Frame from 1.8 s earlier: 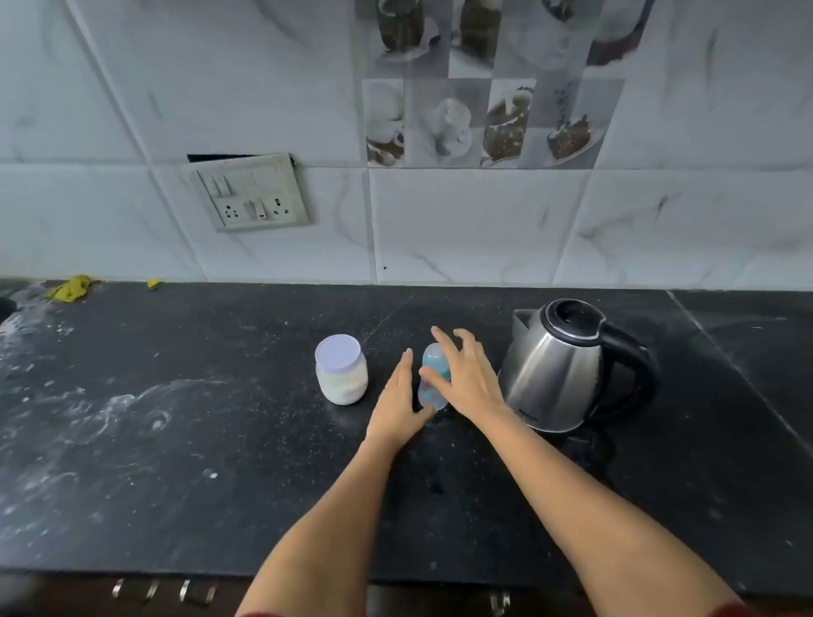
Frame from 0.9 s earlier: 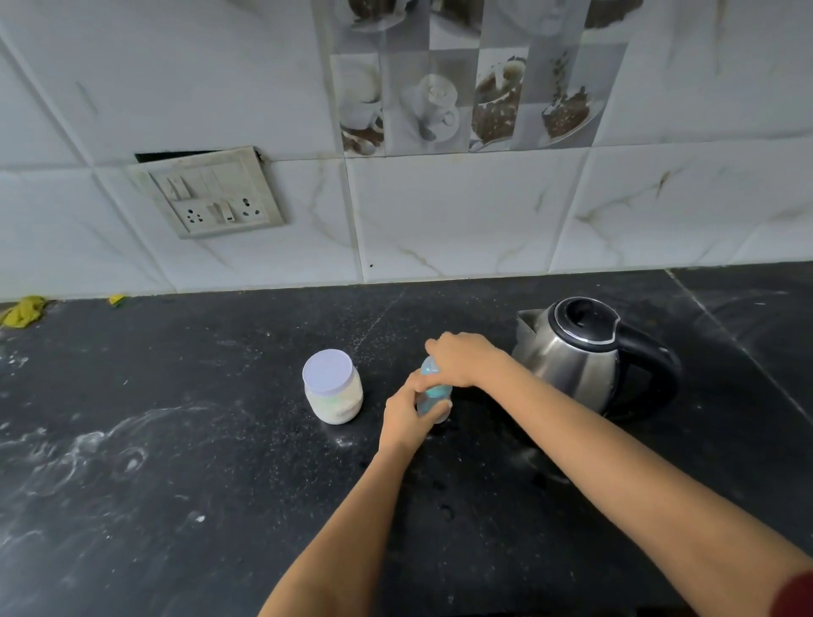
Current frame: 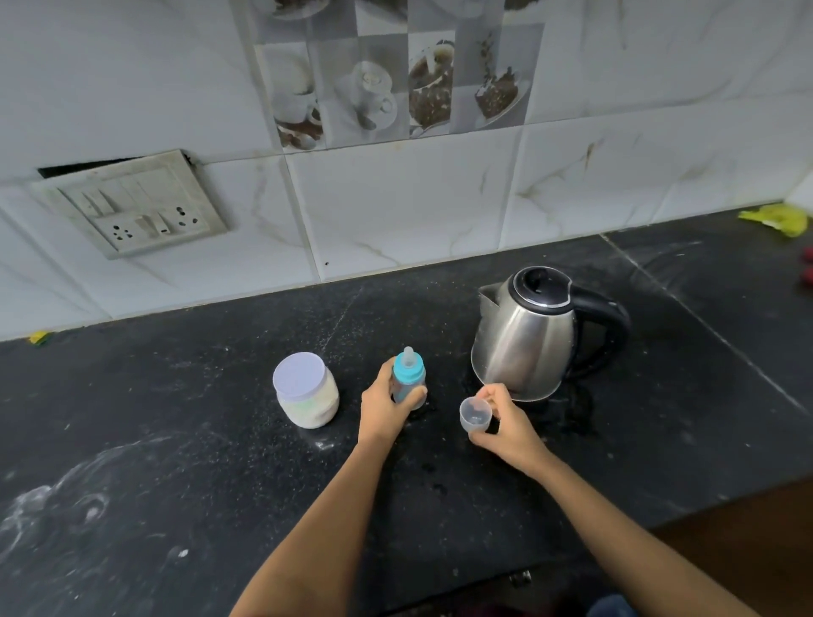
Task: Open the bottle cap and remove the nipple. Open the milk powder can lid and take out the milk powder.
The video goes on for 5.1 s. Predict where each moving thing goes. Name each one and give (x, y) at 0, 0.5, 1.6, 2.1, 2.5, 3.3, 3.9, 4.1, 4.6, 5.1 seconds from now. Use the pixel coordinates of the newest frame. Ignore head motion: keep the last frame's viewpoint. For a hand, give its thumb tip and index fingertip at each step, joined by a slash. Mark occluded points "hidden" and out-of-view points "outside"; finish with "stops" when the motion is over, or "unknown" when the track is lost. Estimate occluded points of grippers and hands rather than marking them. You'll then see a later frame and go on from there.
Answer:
bottle nipple with teal ring: (409, 366) (409, 366) (409, 367) (408, 366) (409, 366) (476, 360) (479, 409) (477, 410) stops
left hand: (423, 392)/(400, 358) (425, 393)/(405, 358) (420, 400)/(407, 359) (421, 399)/(407, 358) (423, 395)/(406, 358) (426, 399)/(390, 358) (483, 440)/(458, 398) (480, 436)/(465, 408) (392, 438)/(360, 423) (332, 421)/(266, 387)
right hand: (470, 438)/(475, 404) (437, 396)/(463, 356) (401, 397)/(406, 351) (405, 396)/(408, 341) (424, 379)/(412, 350) (470, 378)/(463, 336) (476, 429)/(464, 392) (474, 432)/(464, 392) (418, 384)/(415, 355) (286, 388)/(312, 344)

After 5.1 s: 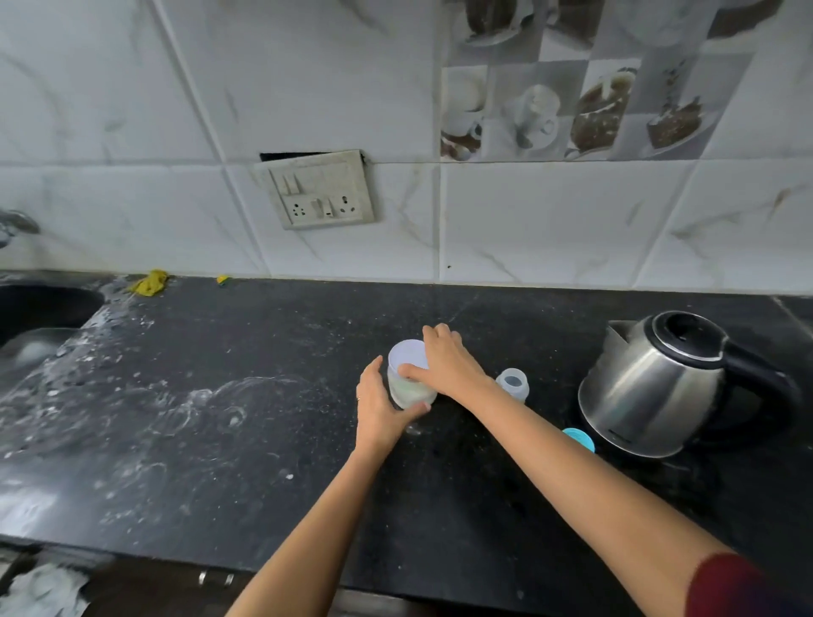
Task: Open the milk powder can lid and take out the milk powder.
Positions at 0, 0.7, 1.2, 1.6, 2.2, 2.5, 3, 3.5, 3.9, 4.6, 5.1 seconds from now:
round lavender jar lid: (409, 357) (409, 356) (411, 367) (408, 368) (412, 353) (443, 320) (455, 353) stops
left hand: (431, 407)/(381, 361) (431, 394)/(406, 351) (427, 400)/(414, 359) (427, 401)/(414, 361) (426, 400)/(413, 355) (426, 399)/(409, 351) stops
right hand: (400, 366)/(428, 335) (391, 370)/(414, 346) (413, 387)/(391, 357) (414, 383)/(384, 352) (431, 364)/(390, 355) (425, 331)/(439, 307) (450, 373)/(465, 348) (420, 352)/(420, 351) (421, 356)/(420, 353) (418, 356)/(415, 359) (424, 355)/(422, 356)

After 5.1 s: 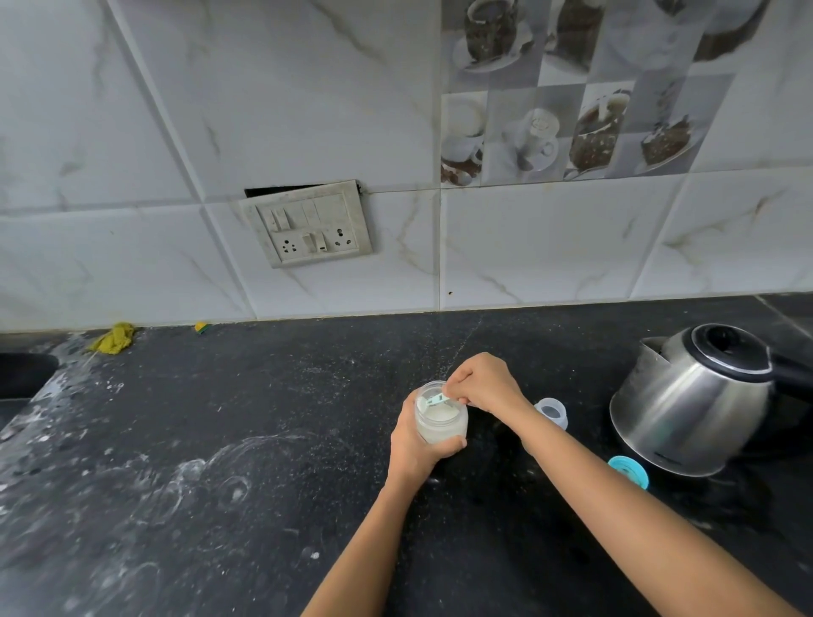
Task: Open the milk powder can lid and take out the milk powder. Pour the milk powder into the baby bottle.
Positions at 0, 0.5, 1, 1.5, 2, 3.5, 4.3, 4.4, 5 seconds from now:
clear baby bottle: (550, 415) (550, 415) (550, 415) (550, 415) (550, 415) (571, 426) (561, 422) (560, 423) (555, 421)
small mint green scoop: (437, 399) (437, 404) (429, 403) (444, 398) (466, 391) (582, 406) (578, 410) (578, 410) (566, 409)
left hand: (466, 446)/(440, 389) (466, 445)/(438, 390) (465, 446)/(435, 389) (465, 445)/(439, 391) (474, 455)/(414, 411) (566, 445)/(549, 405) (560, 446)/(542, 396) (559, 447)/(542, 397) (564, 446)/(552, 402)
right hand: (453, 393)/(450, 395) (452, 397)/(450, 401) (438, 394)/(434, 393) (471, 389)/(462, 386) (493, 388)/(490, 385) (608, 406)/(606, 401) (595, 400)/(593, 400) (593, 400)/(590, 401) (575, 409)/(566, 403)

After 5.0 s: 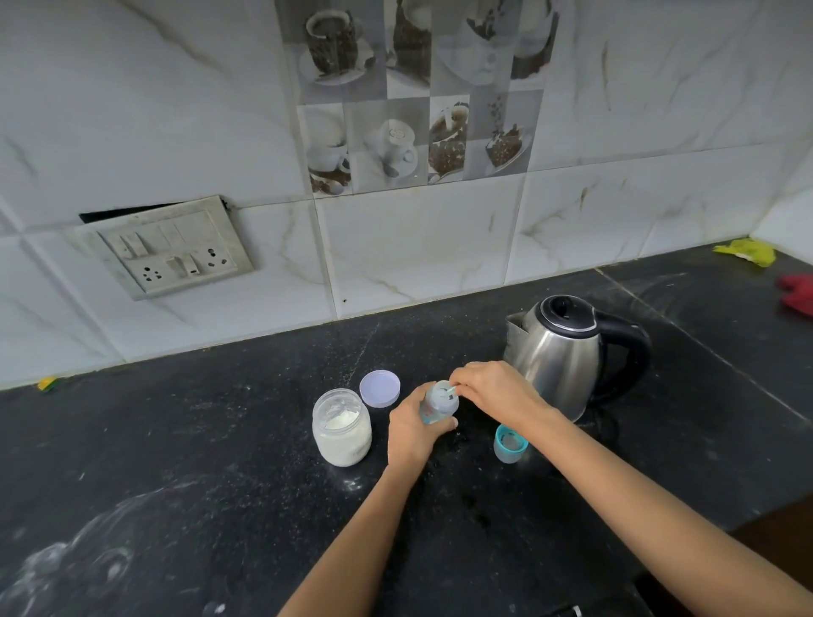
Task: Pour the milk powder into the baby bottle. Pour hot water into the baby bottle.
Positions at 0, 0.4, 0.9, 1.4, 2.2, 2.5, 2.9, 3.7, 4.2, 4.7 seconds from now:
small mint green scoop: (451, 391) (446, 394) (452, 388) (452, 385) (421, 357) (356, 390) (335, 411) (342, 411) stops
left hand: (457, 425)/(442, 387) (460, 426)/(445, 390) (460, 427)/(443, 389) (459, 424)/(439, 391) (396, 421)/(370, 411) (364, 435)/(305, 402) (362, 435)/(318, 403) (430, 414)/(382, 381) (457, 415)/(416, 386) (464, 401)/(447, 377)
right hand: (460, 389)/(452, 385) (457, 389)/(448, 391) (459, 382)/(452, 381) (471, 373)/(461, 374) (450, 355)/(447, 347) (381, 377)/(372, 372) (343, 406)/(335, 403) (480, 311)/(473, 304) (598, 323)/(606, 308) (605, 336)/(614, 335)

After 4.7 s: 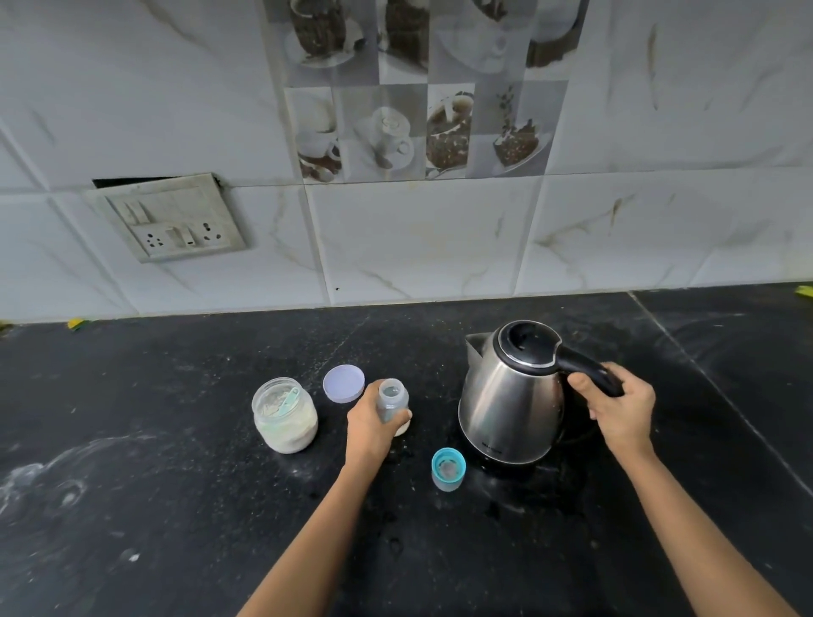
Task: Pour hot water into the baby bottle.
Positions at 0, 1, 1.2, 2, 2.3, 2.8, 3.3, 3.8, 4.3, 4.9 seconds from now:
steel electric kettle with black handle: (521, 392) (484, 385) (481, 386) (478, 387) (477, 387) (475, 386) (481, 385) (485, 382) (487, 377) (492, 374)
right hand: (569, 378)/(579, 379) (489, 343)/(507, 336) (481, 344)/(499, 339) (456, 345)/(475, 336) (453, 346)/(475, 336) (444, 345)/(466, 334) (447, 344)/(472, 336) (450, 342)/(478, 332) (450, 338)/(476, 327) (454, 334)/(483, 324)

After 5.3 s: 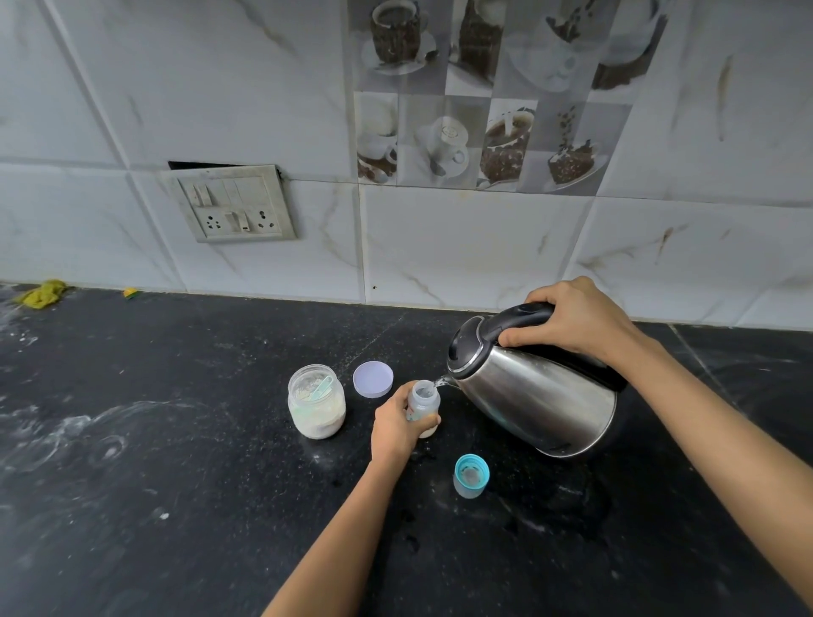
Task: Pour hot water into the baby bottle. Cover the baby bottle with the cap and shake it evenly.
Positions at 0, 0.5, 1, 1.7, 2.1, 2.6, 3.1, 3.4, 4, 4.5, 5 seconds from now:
clear plastic bottle cap: (470, 487) (470, 487) (470, 487) (470, 487) (470, 487) (470, 487) (470, 487) (470, 487) (470, 487) (455, 482) (458, 478)
bottle nipple with teal ring: (471, 472) (471, 472) (471, 472) (471, 472) (471, 472) (471, 472) (471, 472) (471, 472) (471, 473) (464, 471) (466, 444)
steel electric kettle with black handle: (533, 383) (531, 381) (531, 380) (527, 384) (523, 394) (520, 398) (552, 406) (561, 413) stops
left hand: (439, 423)/(426, 387) (440, 423)/(427, 386) (440, 422)/(427, 387) (441, 423)/(427, 387) (439, 424)/(430, 388) (439, 424)/(428, 387) (436, 423)/(424, 389) (436, 423)/(419, 388) (436, 430)/(420, 391) (461, 513)/(453, 468) (463, 499)/(449, 471)
right hand: (498, 338)/(529, 332) (494, 338)/(526, 331) (494, 336)/(526, 329) (493, 339)/(525, 334) (499, 349)/(523, 340) (532, 353)/(552, 355) (607, 381)/(615, 373) (630, 391)/(632, 385) (465, 489)/(454, 442) (457, 493)/(451, 449) (456, 464)/(458, 426)

